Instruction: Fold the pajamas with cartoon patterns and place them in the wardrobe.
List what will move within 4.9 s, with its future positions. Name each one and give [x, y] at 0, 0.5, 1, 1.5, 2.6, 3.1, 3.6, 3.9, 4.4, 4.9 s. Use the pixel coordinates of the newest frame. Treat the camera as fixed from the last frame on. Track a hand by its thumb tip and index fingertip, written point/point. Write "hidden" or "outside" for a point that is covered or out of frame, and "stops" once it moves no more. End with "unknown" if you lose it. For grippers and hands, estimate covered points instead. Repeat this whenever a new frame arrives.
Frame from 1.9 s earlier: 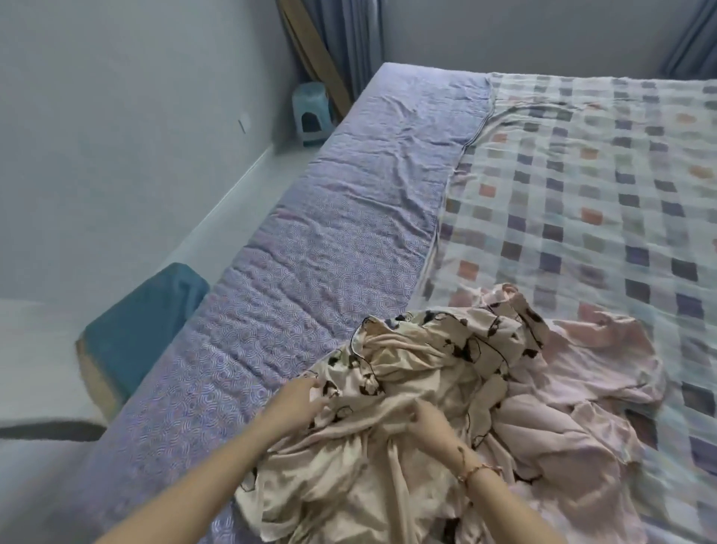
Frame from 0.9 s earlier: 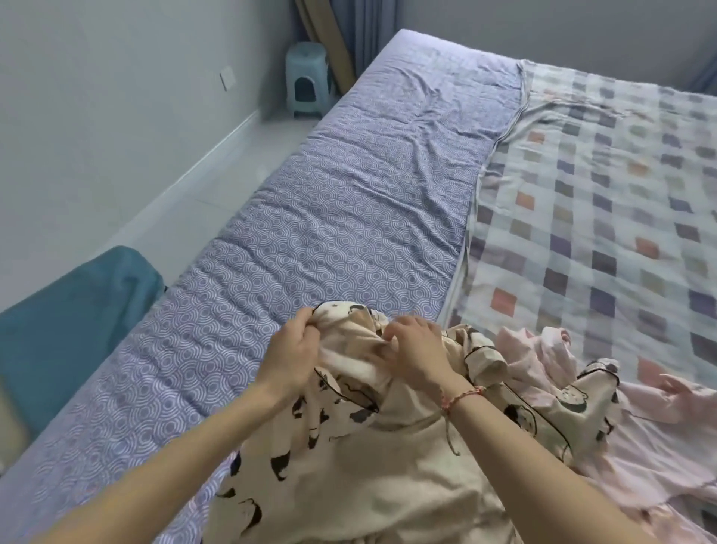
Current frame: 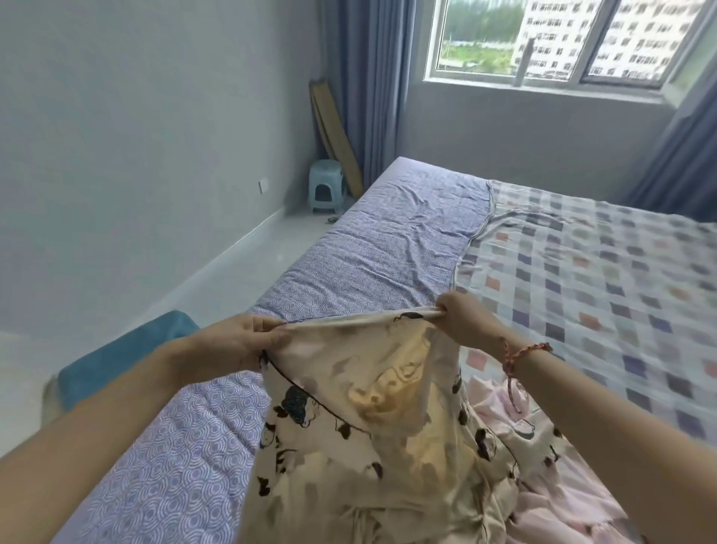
cream cartoon-print pajama shirt: [370, 437] [366, 447] [371, 459] [350, 425] outside [359, 517] [305, 475] [311, 476] [309, 484] [303, 530]
left hand: [304, 348]/[308, 351] [258, 334]/[273, 347] [386, 372]/[398, 330] [308, 309]/[336, 294] outside unknown
right hand: [420, 313]/[445, 321] [434, 356]/[466, 351] [382, 370]/[369, 351] [418, 375]/[428, 378] [570, 365]/[552, 361] unknown

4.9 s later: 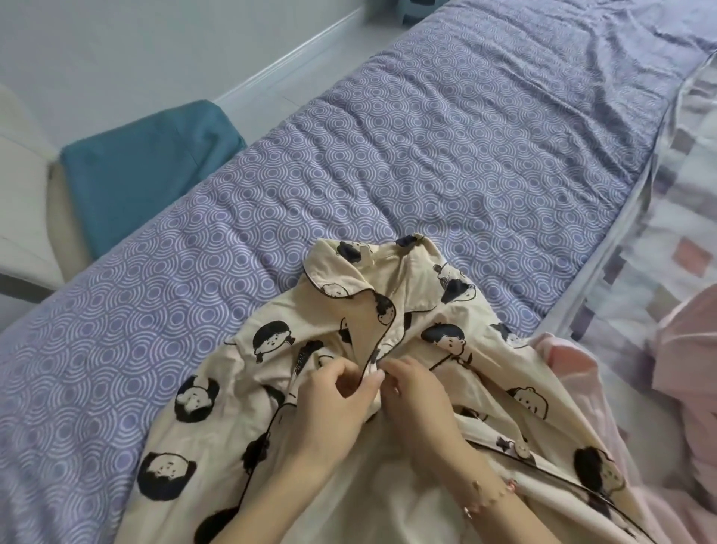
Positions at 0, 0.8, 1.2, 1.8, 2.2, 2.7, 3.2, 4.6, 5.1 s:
cream cartoon-print pajama shirt: [364, 449] [388, 467] [395, 464] [385, 462] [383, 465] [380, 471] [382, 429] [372, 348] [377, 351]
left hand: [377, 368]/[369, 388] [393, 390]/[387, 418] [388, 385]/[394, 398] [385, 391]/[401, 399] [385, 395]/[391, 400] [380, 371]/[382, 382] [305, 296]/[288, 305] [381, 287]/[375, 299] [379, 286]/[383, 288]
right hand: [375, 372]/[377, 386] [399, 411]/[387, 405] [397, 391]/[396, 388] [400, 391]/[399, 393] [394, 391]/[389, 389] [401, 364]/[389, 387] [460, 299]/[473, 304] [388, 285]/[392, 293] [388, 287]/[387, 289]

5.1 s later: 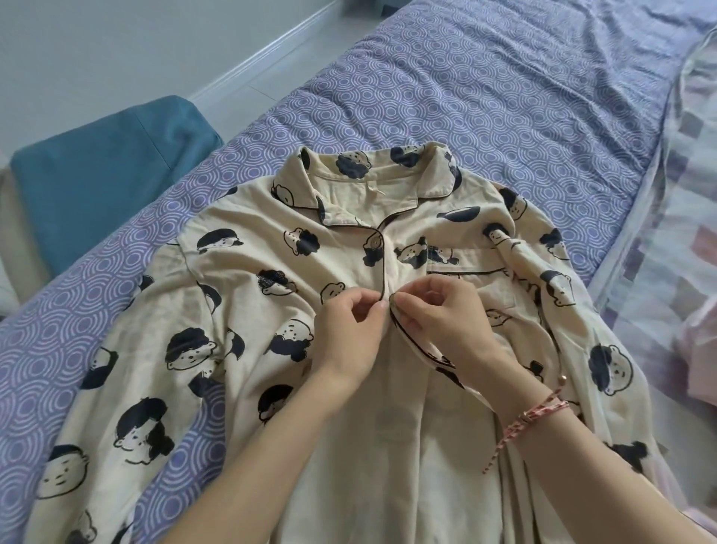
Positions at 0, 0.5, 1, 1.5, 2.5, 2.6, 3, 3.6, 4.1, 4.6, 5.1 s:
cream cartoon-print pajama shirt: [387, 370] [390, 366] [389, 372] [392, 371] [385, 371] [387, 374] [390, 380] [391, 375] [388, 383] [387, 413] [399, 432]
left hand: [385, 295]/[390, 297] [390, 301]/[393, 308] [377, 298]/[382, 307] [355, 412]/[349, 395] [391, 388]/[381, 402] [393, 388]/[389, 408] [379, 392]/[394, 408] [385, 401]/[392, 409] [384, 404]/[366, 422] [396, 489]/[381, 535] [412, 514]/[420, 536]
right hand: [394, 295]/[394, 298] [395, 300]/[391, 305] [391, 294]/[389, 312] [495, 451]/[481, 422] [393, 393]/[404, 407] [398, 398]/[402, 409] [399, 401]/[400, 406] [389, 393]/[392, 408] [423, 436]/[422, 448] [415, 499]/[445, 516] [434, 525]/[431, 533]

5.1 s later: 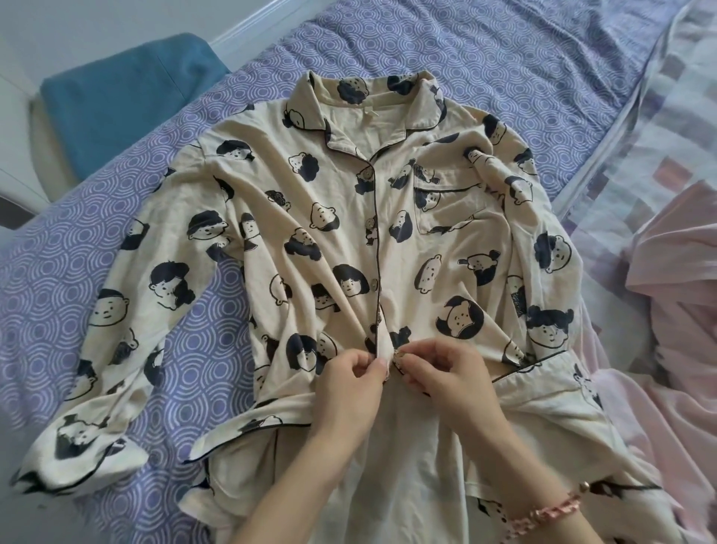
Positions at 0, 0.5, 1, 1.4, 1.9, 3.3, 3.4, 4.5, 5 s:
cream cartoon-print pajama shirt: [375, 292] [378, 291] [381, 295] [389, 294] [386, 296] [380, 304] [381, 304] [382, 308] [382, 310]
left hand: [382, 354]/[387, 367] [384, 352]/[395, 366] [396, 375]/[405, 381] [399, 368]/[402, 378] [302, 488]/[315, 443] [402, 462]/[406, 481] [402, 464]/[410, 470] [394, 460]/[401, 468] outside
right hand: [398, 359]/[394, 357] [398, 367]/[399, 365] [410, 378]/[402, 377] [410, 357]/[403, 371] [533, 488]/[534, 453] [414, 463]/[417, 467] [417, 466]/[416, 468] [425, 454]/[421, 471] [595, 522]/[615, 488]

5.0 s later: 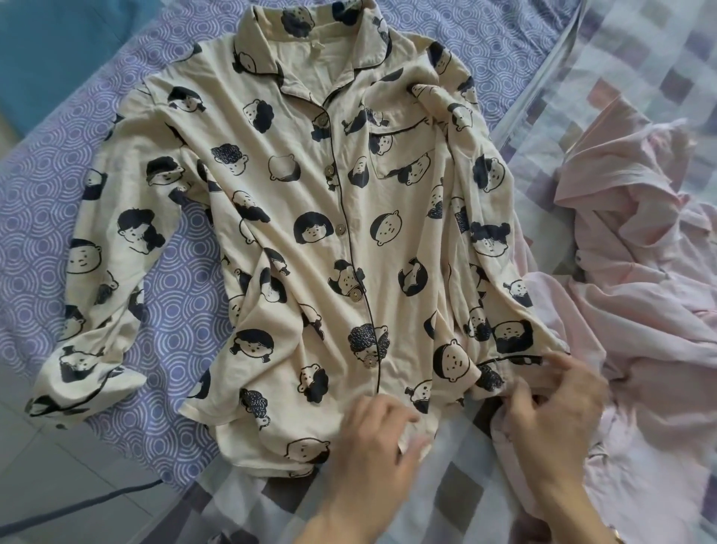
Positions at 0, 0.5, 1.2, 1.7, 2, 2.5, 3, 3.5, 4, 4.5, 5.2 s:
cream cartoon-print pajama shirt: [342, 236] [343, 238] [340, 237] [347, 236] [346, 238] [365, 238] [367, 246] [367, 211] [399, 170] [349, 211] [342, 221]
left hand: [422, 435]/[416, 418] [409, 407]/[423, 388] [436, 381]/[444, 350] [476, 348]/[433, 368] [455, 403]/[468, 392] [436, 416]/[478, 400] [371, 176]/[363, 183] [462, 97]/[461, 86] [467, 55]/[482, 91] [394, 97]/[375, 117] [221, 148]/[231, 156]
right hand: [515, 380]/[533, 357] [659, 240]/[665, 244] [628, 335]/[629, 322] [437, 371]/[457, 327] [532, 353]/[537, 332] [607, 387]/[603, 389] [563, 249]/[553, 241] [605, 110]/[612, 121] outside [481, 165]/[481, 102] [485, 170]/[477, 149]

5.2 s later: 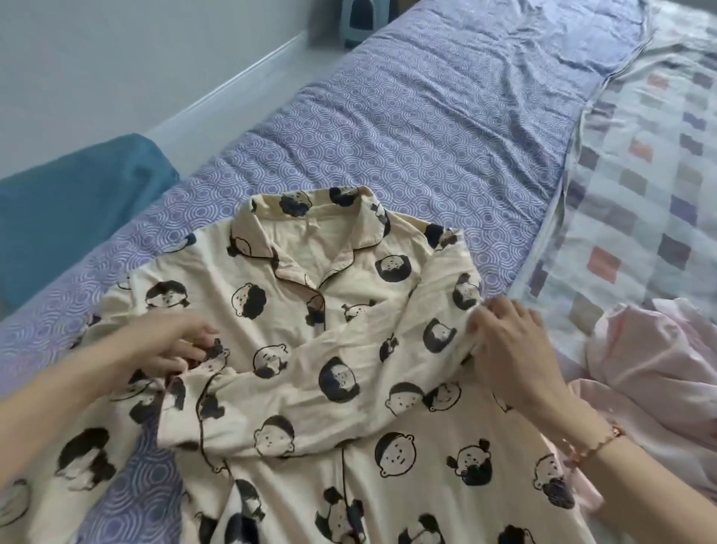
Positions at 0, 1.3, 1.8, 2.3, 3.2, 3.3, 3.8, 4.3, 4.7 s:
cream cartoon-print pajama shirt: [330, 415] [332, 410] [335, 406] [352, 397] [305, 397] [272, 407] [333, 385] [338, 395] [341, 392]
left hand: [200, 336]/[209, 347] [215, 289]/[220, 283] [218, 299]/[212, 320] [157, 283]/[166, 302] outside outside [220, 388]/[187, 365] [147, 441]/[170, 398] [226, 291]/[233, 260]
right hand: [489, 365]/[477, 343] [519, 347]/[503, 332] [483, 268]/[495, 272] [478, 243]/[494, 239] outside outside [396, 327]/[404, 332] [406, 273]/[404, 282] [471, 301]/[478, 289]

